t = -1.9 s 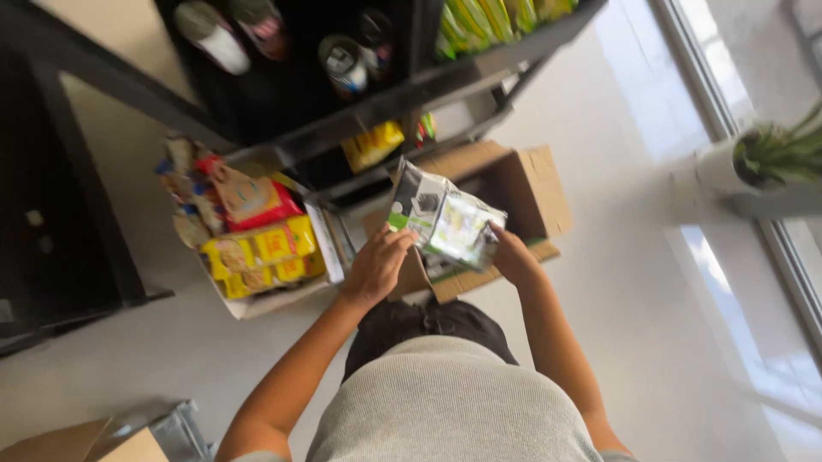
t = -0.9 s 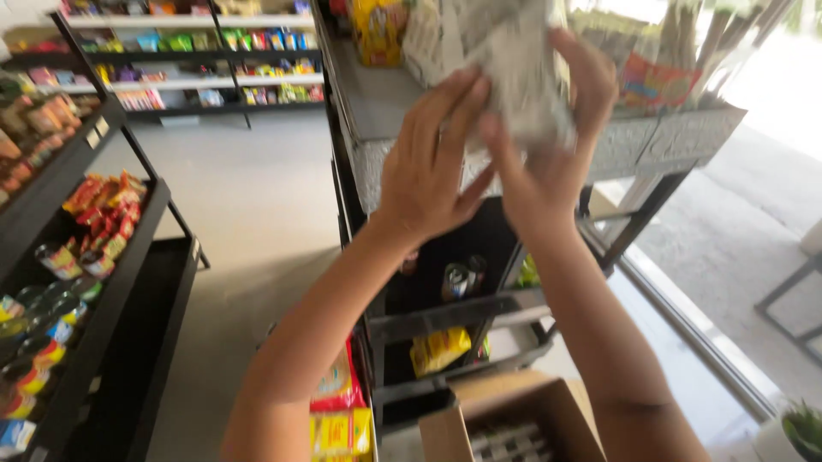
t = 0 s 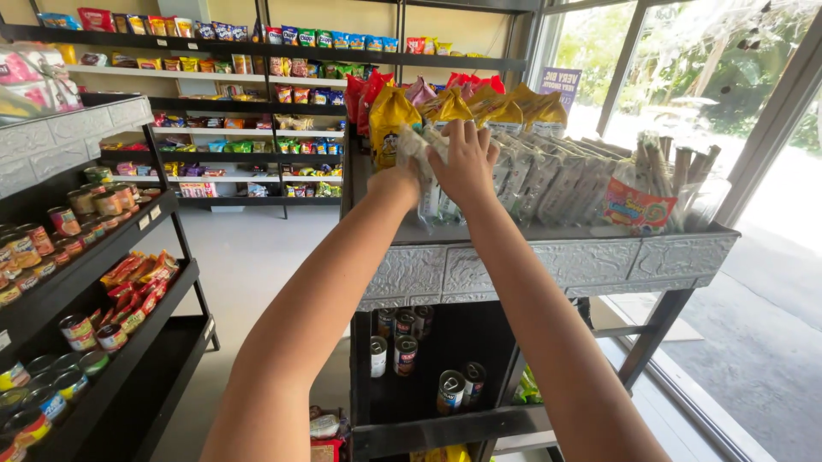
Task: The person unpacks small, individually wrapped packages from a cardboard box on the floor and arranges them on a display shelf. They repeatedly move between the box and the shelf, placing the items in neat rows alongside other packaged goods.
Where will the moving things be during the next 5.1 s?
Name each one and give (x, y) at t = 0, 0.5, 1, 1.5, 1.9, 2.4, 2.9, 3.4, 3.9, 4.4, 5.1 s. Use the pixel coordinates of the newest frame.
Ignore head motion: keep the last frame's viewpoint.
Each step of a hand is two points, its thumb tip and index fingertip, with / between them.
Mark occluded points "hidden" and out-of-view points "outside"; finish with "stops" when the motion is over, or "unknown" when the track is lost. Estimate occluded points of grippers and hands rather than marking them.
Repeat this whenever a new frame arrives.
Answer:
seaweed snack multipack: (417, 167) (429, 160) (445, 189) hidden hidden hidden hidden hidden hidden hidden hidden
seaweed snack multipack: hidden hidden hidden hidden outside outside outside outside (472, 306) (435, 149) (421, 176)
left hand: (419, 196)/(409, 154) (408, 181)/(406, 151) outside/(559, 456) outside outside outside outside outside (432, 350)/(398, 315) (414, 180)/(404, 168) (429, 202)/(420, 158)
right hand: (429, 156)/(445, 134) (439, 178)/(446, 131) outside/(571, 454) outside outside outside outside outside (424, 432)/(514, 404) (439, 175)/(455, 141) (436, 204)/(435, 190)

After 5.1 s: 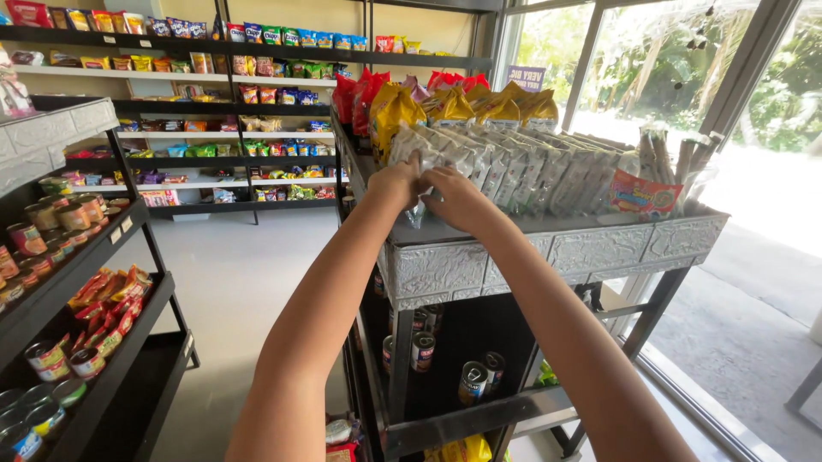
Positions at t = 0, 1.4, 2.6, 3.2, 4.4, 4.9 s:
seaweed snack multipack: hidden outside outside outside (376, 153) (396, 179)
left hand: (418, 194)/(406, 149) outside outside outside (407, 181)/(394, 148) (396, 192)/(392, 179)
right hand: (430, 194)/(427, 179) outside outside outside (412, 212)/(417, 183) (422, 198)/(424, 193)

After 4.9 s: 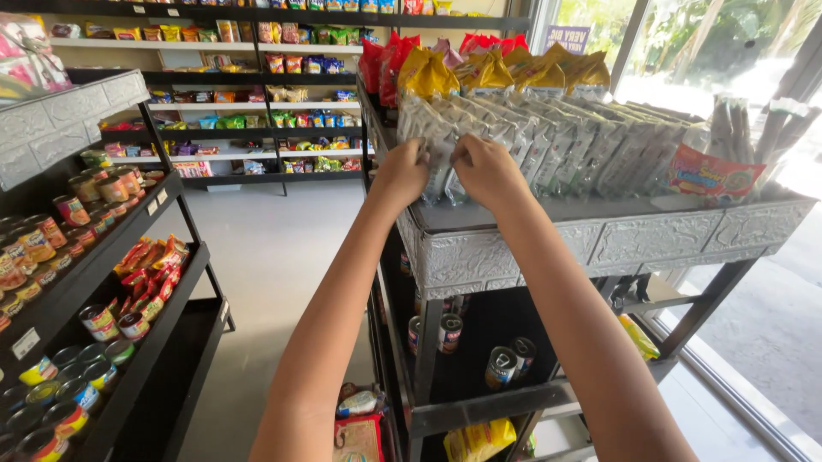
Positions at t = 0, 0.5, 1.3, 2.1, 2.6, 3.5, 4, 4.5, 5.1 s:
seaweed snack multipack: (428, 141) hidden hidden hidden hidden hidden hidden hidden (457, 177)
seaweed snack multipack: hidden hidden outside outside outside (617, 225) (437, 123) (425, 138) (427, 166)
left hand: (428, 155)/(424, 141) (550, 417)/(551, 397) outside outside outside (443, 262)/(424, 225) (466, 173)/(440, 97) (444, 173)/(431, 113) (425, 286)/(427, 284)
right hand: (457, 161)/(459, 156) (546, 393)/(554, 388) outside outside outside (569, 261)/(663, 229) (446, 141)/(491, 85) (452, 167)/(439, 122) (533, 275)/(525, 272)

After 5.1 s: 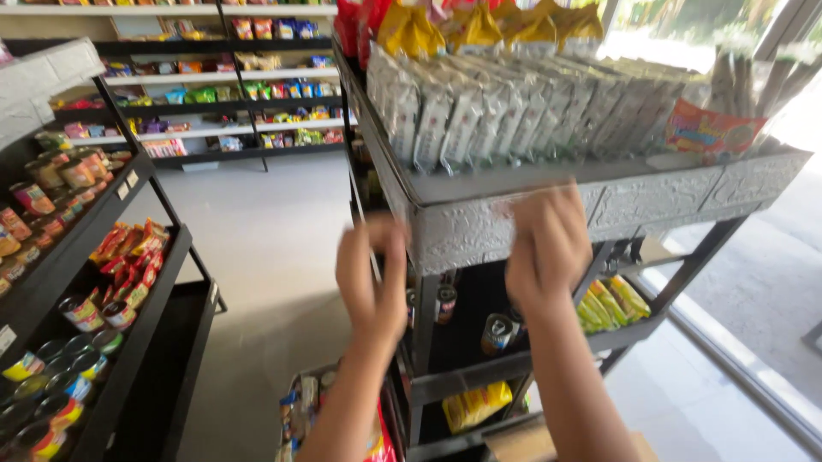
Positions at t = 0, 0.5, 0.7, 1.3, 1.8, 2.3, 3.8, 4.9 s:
seaweed snack multipack: hidden hidden hidden outside outside (625, 425) outside (206, 407)
left hand: (399, 241)/(402, 240) outside outside outside outside (573, 447)/(580, 437) outside (153, 412)/(150, 401)
right hand: (512, 222)/(503, 219) outside outside outside outside (649, 461)/(657, 427) outside (258, 420)/(273, 402)

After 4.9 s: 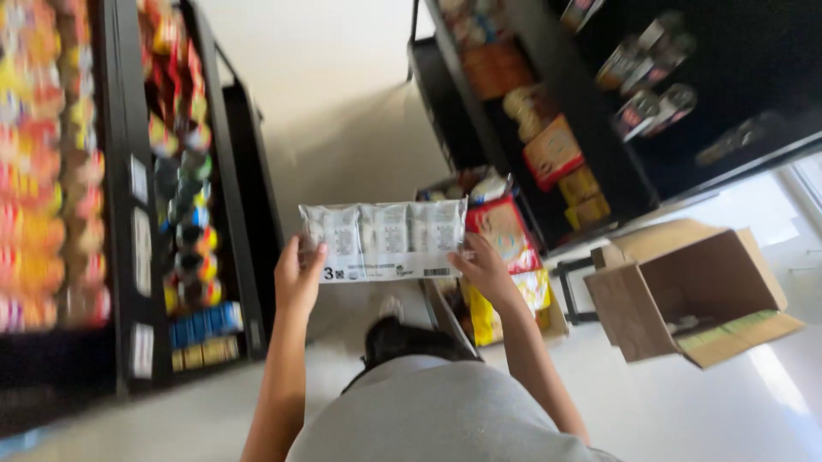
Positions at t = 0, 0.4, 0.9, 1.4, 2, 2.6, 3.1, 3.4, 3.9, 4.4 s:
seaweed snack multipack: (383, 241) outside outside outside outside outside outside outside outside outside
left hand: (327, 248)/(312, 235) (420, 42)/outside outside unknown
right hand: (451, 255)/(454, 235) (548, 79)/(585, 49) outside outside outside outside outside outside outside outside

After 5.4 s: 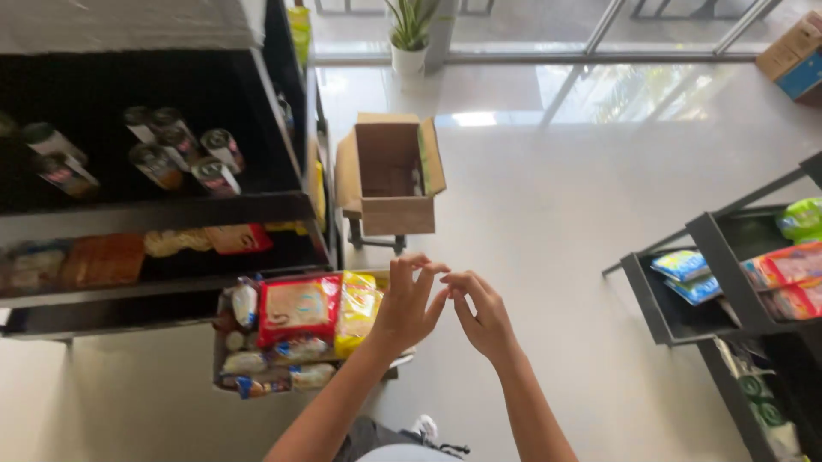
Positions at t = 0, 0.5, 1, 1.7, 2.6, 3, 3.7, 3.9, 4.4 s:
left hand: (442, 292)/(441, 267) (476, 223)/(471, 200) (500, 131)/(476, 108) (428, 11)/(403, 16) outside outside outside outside outside
right hand: (455, 290)/(445, 279) (493, 229)/(483, 213) (452, 37)/(450, 32) (332, 41)/(332, 40) outside outside outside outside outside

